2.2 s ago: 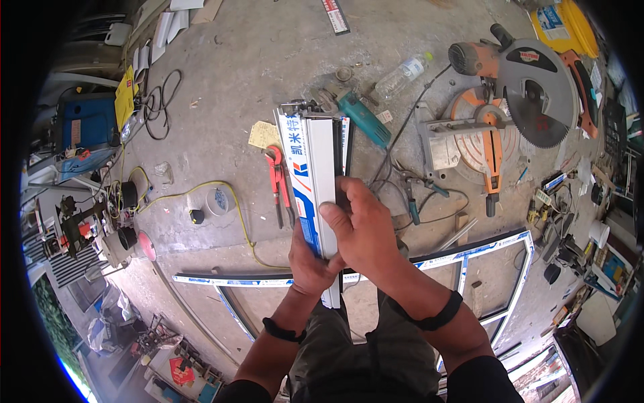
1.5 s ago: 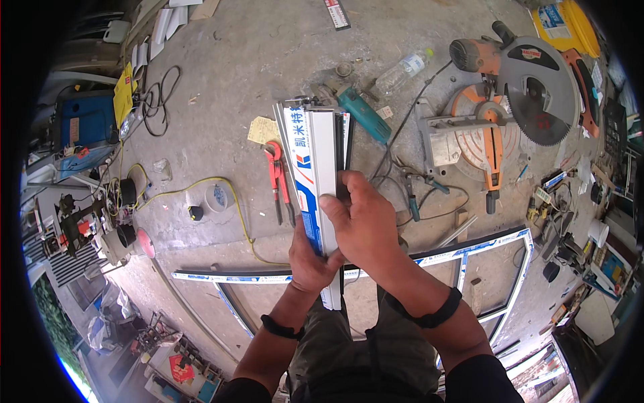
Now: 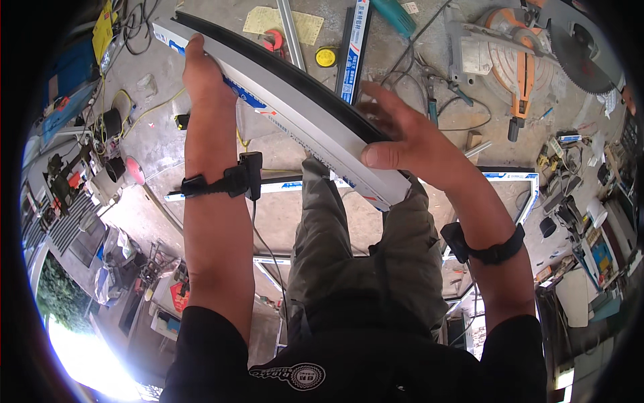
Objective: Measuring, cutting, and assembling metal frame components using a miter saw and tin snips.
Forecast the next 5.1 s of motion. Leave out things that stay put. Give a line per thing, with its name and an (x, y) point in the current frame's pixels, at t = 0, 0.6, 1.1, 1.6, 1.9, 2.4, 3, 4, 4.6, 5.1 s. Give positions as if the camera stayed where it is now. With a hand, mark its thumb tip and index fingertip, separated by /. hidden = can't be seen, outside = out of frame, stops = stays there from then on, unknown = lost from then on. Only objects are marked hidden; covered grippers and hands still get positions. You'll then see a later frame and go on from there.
aluminium frame profile with blue-white film: (287, 109) (280, 103) (274, 119) (286, 136) (285, 133) (287, 99) (293, 92) (301, 100) (298, 86) (305, 73)
thin white aluminium trim strip: (292, 101) (277, 118) (281, 111) (292, 129) (295, 131) (299, 91) (312, 89) (322, 91) (319, 83) (321, 71)
left hand: (199, 36)/(213, 35) (213, 58)/(226, 59) (250, 76)/(249, 76) (272, 100)/(265, 95) (275, 93)/(285, 88) (295, 96)/(294, 84) (319, 109)/(296, 82) (338, 121)/(289, 85) (323, 102)/(297, 65) (341, 132)/(292, 87)
right hand: (361, 152)/(366, 91) (313, 149)/(307, 139) (338, 186)/(324, 123) (338, 217)/(333, 160) (327, 218)/(330, 153) (332, 180)/(339, 144) (338, 175)/(349, 145) (331, 173)/(342, 132) (326, 127)/(335, 97) (317, 164)/(339, 133)

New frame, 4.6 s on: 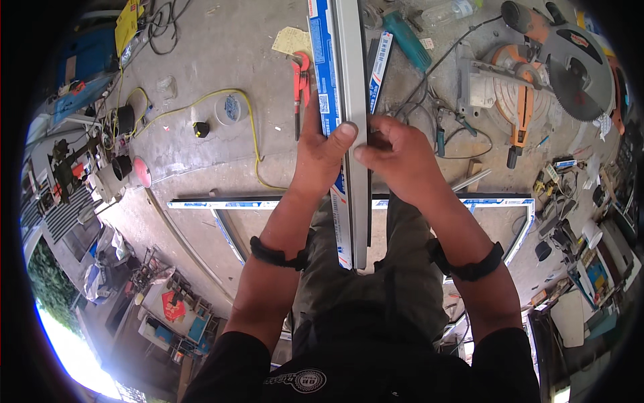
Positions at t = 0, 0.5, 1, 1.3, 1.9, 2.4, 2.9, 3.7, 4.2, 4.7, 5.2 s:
aluminium frame profile with blue-white film: (336, 111) (340, 100) (350, 92) (353, 102) (341, 106) (343, 106) (339, 119) (293, 134) (292, 136) (278, 126) (293, 118)
thin white aluminium trim strip: (354, 111) (355, 100) (372, 94) (373, 99) (363, 102) (367, 90) (357, 121) (302, 119) (299, 124) (281, 110) (289, 113)
left hand: (361, 128)/(333, 92) (372, 156)/(325, 111) (362, 157)/(333, 114) (369, 173)/(337, 124) (363, 182)/(325, 135) (375, 189)/(331, 141) (370, 163)/(332, 117) (264, 58)/(256, 61) (231, 64)/(236, 67) (222, 71)/(230, 72) (251, 65)/(274, 56)
right hand: (359, 150)/(365, 124) (344, 183)/(365, 157) (373, 157)/(368, 143) (365, 116)/(382, 112) (359, 125)/(372, 113) (364, 98)/(382, 94) (355, 95)/(375, 89) (382, 212)/(380, 187) (391, 190)/(384, 169) (374, 169)/(377, 162) (338, 153)/(363, 98)

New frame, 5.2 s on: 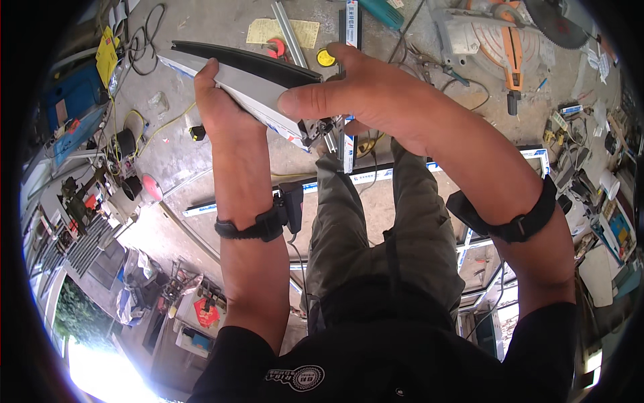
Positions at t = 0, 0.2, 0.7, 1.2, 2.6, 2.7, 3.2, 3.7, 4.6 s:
aluminium frame profile with blue-white film: (257, 93) (257, 91) (242, 75) (243, 74) (225, 94) (223, 92) (234, 74) (247, 96) (230, 103)
thin white aluminium trim strip: (252, 89) (251, 88) (234, 93) (241, 89) (228, 78) (224, 79) (244, 59) (263, 77) (253, 84)
left hand: (212, 58)/(234, 45) (211, 62)/(234, 47) (199, 69)/(230, 48) (188, 68)/(219, 43) (197, 61)/(216, 51) (211, 62)/(218, 55) (245, 73)/(214, 74) (252, 96)/(177, 95) (247, 120)/(188, 98)
right hand: (286, 106)/(318, 57) (288, 104)/(298, 102) (277, 132)/(294, 88) (327, 153)/(308, 72) (326, 127)/(301, 75) (319, 130)/(298, 62) (397, 185)/(373, 128) (384, 172)/(380, 135) (335, 171)/(343, 131)

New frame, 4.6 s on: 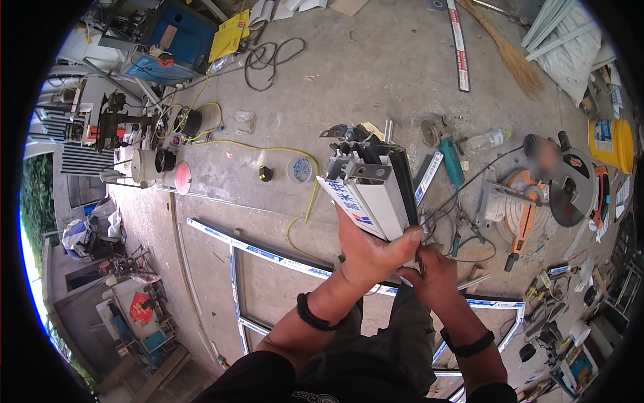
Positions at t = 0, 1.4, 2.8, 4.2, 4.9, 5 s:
aluminium frame profile with blue-white film: (372, 199) (365, 197) (370, 222) (393, 208) (366, 178) (359, 180)
thin white aluminium trim strip: (394, 199) (369, 193) (403, 219) (459, 210) (491, 226) (493, 224)
left hand: (417, 233)/(367, 183) (357, 163)/(315, 143) (263, 162)/(282, 156) (361, 164)/(365, 152) (322, 153)/(331, 153) (323, 152)/(326, 152)
right hand: (397, 274)/(415, 252) (398, 278)/(422, 245) (422, 269)/(432, 246) (490, 281)/(491, 271) (507, 247)/(509, 232) (503, 237)/(505, 223)

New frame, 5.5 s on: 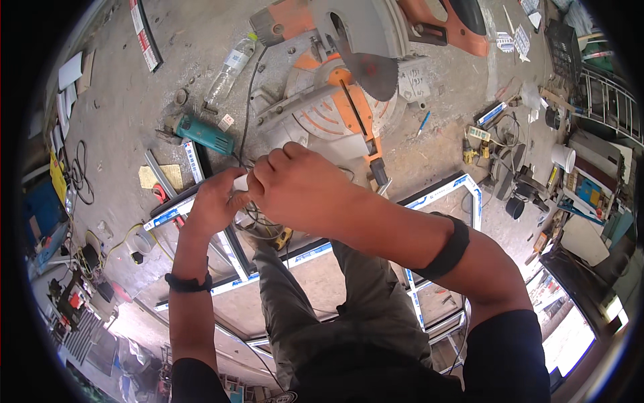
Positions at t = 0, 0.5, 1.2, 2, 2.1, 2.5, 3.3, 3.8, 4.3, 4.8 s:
thin white aluminium trim strip: (257, 178) (259, 145) (266, 134) (270, 130) stops
orange and grey miter saw: (374, 35) (383, 37) (412, 66) (408, 112) (410, 115) (419, 120) (427, 120) (425, 121) (422, 122) (414, 123)
left hand: (253, 193)/(240, 168) (272, 145)/(252, 149) (279, 133)/(260, 129) (276, 129)/(260, 130) stops
right hand: (274, 194)/(268, 180) outside outside (506, 108)/(464, 90) (506, 113)/(463, 93) (507, 123)/(465, 100) (514, 120)/(465, 95) (514, 120)/(469, 94) (524, 134)/(468, 101) (516, 121)/(468, 99)

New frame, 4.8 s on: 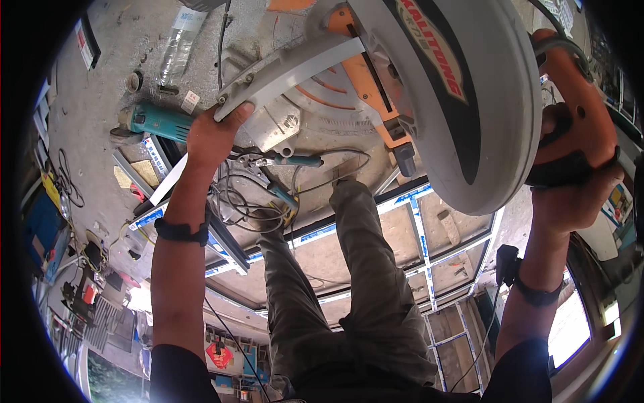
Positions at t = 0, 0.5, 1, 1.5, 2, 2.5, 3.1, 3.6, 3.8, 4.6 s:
orange and grey miter saw: (465, 99) (469, 81) (461, 88) (460, 89) (456, 89) (451, 86) (444, 78) (461, 71) (460, 73) (454, 77)
right hand: (628, 173)/(569, 97) (636, 161)/(570, 90) (623, 173)/(558, 95) (617, 178)/(552, 99) (606, 186)/(549, 103) (584, 187)/(536, 114) (558, 186)/(515, 117) (611, 183)/(554, 107) (608, 184)/(554, 108) (573, 191)/(526, 119)

